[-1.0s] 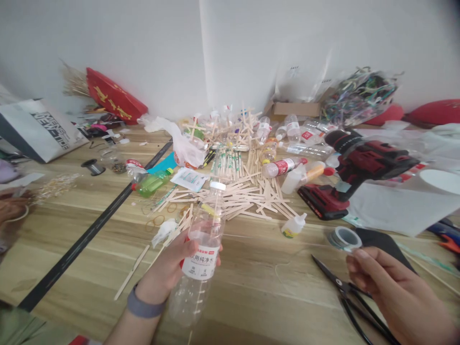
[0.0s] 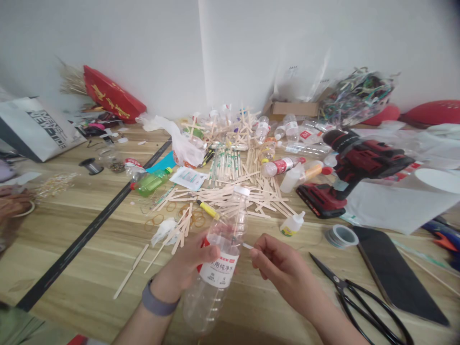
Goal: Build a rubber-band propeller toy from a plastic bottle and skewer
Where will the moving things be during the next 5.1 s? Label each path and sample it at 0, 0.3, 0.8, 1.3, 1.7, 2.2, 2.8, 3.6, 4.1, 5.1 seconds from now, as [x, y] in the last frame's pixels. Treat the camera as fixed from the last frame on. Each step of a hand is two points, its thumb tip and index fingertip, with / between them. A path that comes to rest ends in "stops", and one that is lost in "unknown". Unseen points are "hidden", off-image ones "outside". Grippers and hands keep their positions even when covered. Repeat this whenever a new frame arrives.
clear plastic bottle toy with red-and-white label and skewer axle: [218, 265] [218, 268] [224, 269] [208, 260] [190, 254] [211, 262] [223, 255] [210, 229] [211, 232] [211, 232]
small white plastic pull ring on a string: [248, 246] [260, 250] [256, 251] [295, 255] [387, 266] [302, 258] [269, 240] [264, 237] [264, 237] [234, 229]
left hand: [222, 251]/[237, 233] [220, 256]/[237, 236] [227, 257]/[242, 239] [206, 245]/[223, 229] [188, 236]/[207, 223] [211, 251]/[228, 230] [219, 239]/[237, 226] [203, 217]/[210, 208] [202, 219]/[207, 207] [201, 217]/[206, 208]
right hand: [248, 246]/[259, 264] [263, 246]/[272, 265] [255, 248]/[265, 269] [298, 250]/[307, 275] [389, 251]/[392, 285] [294, 249]/[305, 277] [259, 241]/[253, 225] [240, 283]/[237, 287] [246, 273]/[248, 304] [249, 283]/[244, 299]

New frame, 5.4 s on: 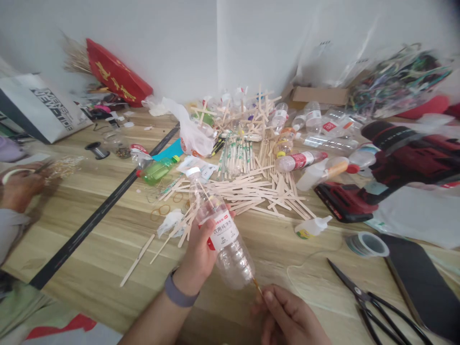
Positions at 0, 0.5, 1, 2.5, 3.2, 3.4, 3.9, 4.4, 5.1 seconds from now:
clear plastic bottle toy with red-and-white label and skewer axle: [222, 231] [221, 231] [220, 231] [232, 267] [234, 279] [234, 281] [229, 282] [208, 271] [217, 269]
small white plastic pull ring on a string: hidden hidden hidden [281, 264] [279, 270] [273, 271] [291, 271] [382, 295] [324, 275]
left hand: [213, 216]/[220, 205] [212, 215]/[218, 204] [212, 213]/[220, 205] [238, 257]/[251, 235] [241, 269]/[253, 250] [241, 273]/[255, 247] [232, 270]/[252, 244] [207, 253]/[228, 231] [217, 252]/[235, 232]
right hand: [263, 286]/[253, 310] [264, 289]/[253, 303] [258, 287]/[247, 305] [288, 261]/[285, 284] [281, 271]/[288, 299] [275, 270]/[283, 298] [296, 269]/[301, 299] [392, 287]/[389, 316] [327, 261]/[327, 291]

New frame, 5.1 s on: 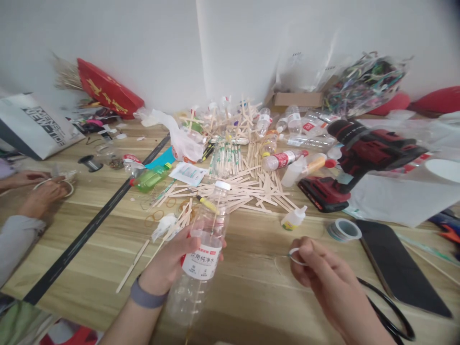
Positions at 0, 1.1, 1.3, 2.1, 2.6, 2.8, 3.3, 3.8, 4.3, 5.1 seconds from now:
clear plastic bottle toy with red-and-white label and skewer axle: [202, 258] [215, 265] [220, 268] [208, 265] [210, 265] [204, 266] [213, 265] [225, 263] [215, 250] [213, 249]
small white plastic pull ring on a string: [298, 256] [257, 248] [260, 252] [260, 253] [261, 254] [265, 257] [275, 254] [266, 253] [283, 249] [284, 253]
left hand: [201, 241]/[220, 226] [220, 247]/[236, 232] [225, 249]/[243, 236] [208, 248]/[228, 232] [210, 246]/[228, 232] [205, 246]/[225, 231] [214, 246]/[232, 232] [230, 247]/[245, 236] [213, 235]/[233, 225] [213, 234]/[229, 223]
right hand: [297, 242]/[301, 270] [257, 240]/[269, 267] [254, 243]/[265, 269] [264, 249]/[271, 271] [263, 248]/[267, 270] [267, 250]/[272, 272] [276, 246]/[282, 271] [269, 245]/[275, 271] [284, 241]/[285, 262] [287, 247]/[291, 270]

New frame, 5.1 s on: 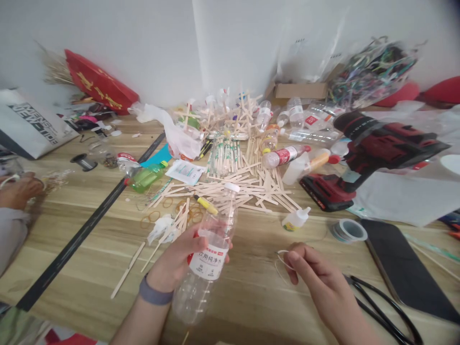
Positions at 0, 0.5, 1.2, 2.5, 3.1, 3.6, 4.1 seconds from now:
clear plastic bottle toy with red-and-white label and skewer axle: [208, 258] [206, 249] [210, 236] [208, 233] [207, 235] [207, 250] [205, 251]
small white plastic pull ring on a string: [285, 259] [249, 262] hidden hidden hidden [239, 230] [262, 236]
left hand: [208, 243]/[226, 227] [201, 227]/[226, 222] [201, 227]/[211, 205] [198, 224]/[210, 206] [195, 220]/[209, 201] [204, 232]/[223, 216] [203, 235]/[221, 217]
right hand: [289, 253]/[293, 276] [246, 251]/[251, 277] [233, 296]/[236, 310] [238, 288]/[231, 310] [242, 285]/[232, 284] [238, 231]/[243, 247] [266, 232]/[271, 258]

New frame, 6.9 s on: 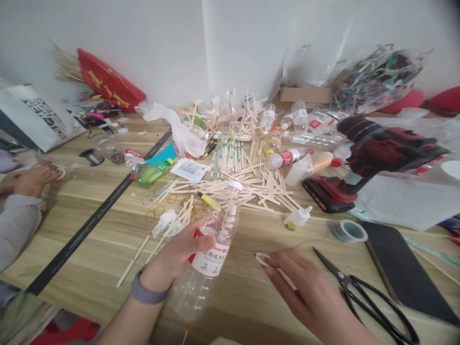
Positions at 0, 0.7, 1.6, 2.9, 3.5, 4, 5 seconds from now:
clear plastic bottle toy with red-and-white label and skewer axle: [210, 255] [197, 247] [221, 224] [220, 223] [223, 230] [227, 238] [217, 241]
small white plastic pull ring on a string: [263, 260] [294, 259] [247, 229] hidden hidden hidden [275, 242]
left hand: [217, 240]/[230, 225] [200, 230]/[214, 218] [215, 209]/[221, 200] [215, 209]/[215, 197] [216, 213]/[219, 201] [220, 220]/[237, 215] [212, 220]/[233, 210]
right hand: [268, 266]/[264, 273] [296, 267]/[301, 280] [254, 278]/[256, 289] [252, 285]/[257, 301] [250, 288]/[251, 319] [258, 251]/[250, 246] [287, 216]/[283, 223]

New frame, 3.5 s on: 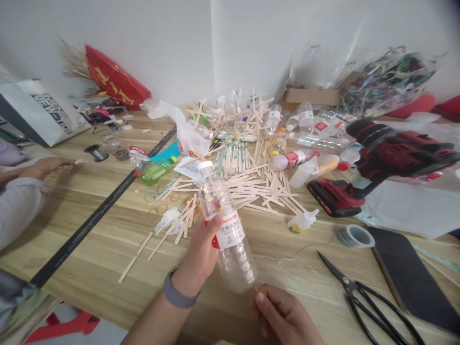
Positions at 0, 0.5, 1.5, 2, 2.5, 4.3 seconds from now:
clear plastic bottle toy with red-and-white label and skewer axle: [227, 230] [232, 238] [223, 241] [216, 241] [218, 235] [220, 239]
left hand: [222, 212]/[224, 200] [227, 220]/[242, 215] [218, 219]/[238, 210] [208, 218]/[230, 208] [209, 219]/[220, 202] [207, 221]/[219, 202]
right hand: [254, 289]/[253, 321] [263, 252]/[254, 247] [293, 218]/[288, 225] [276, 229]/[274, 239] [257, 282]/[256, 295] [245, 334]/[254, 334]

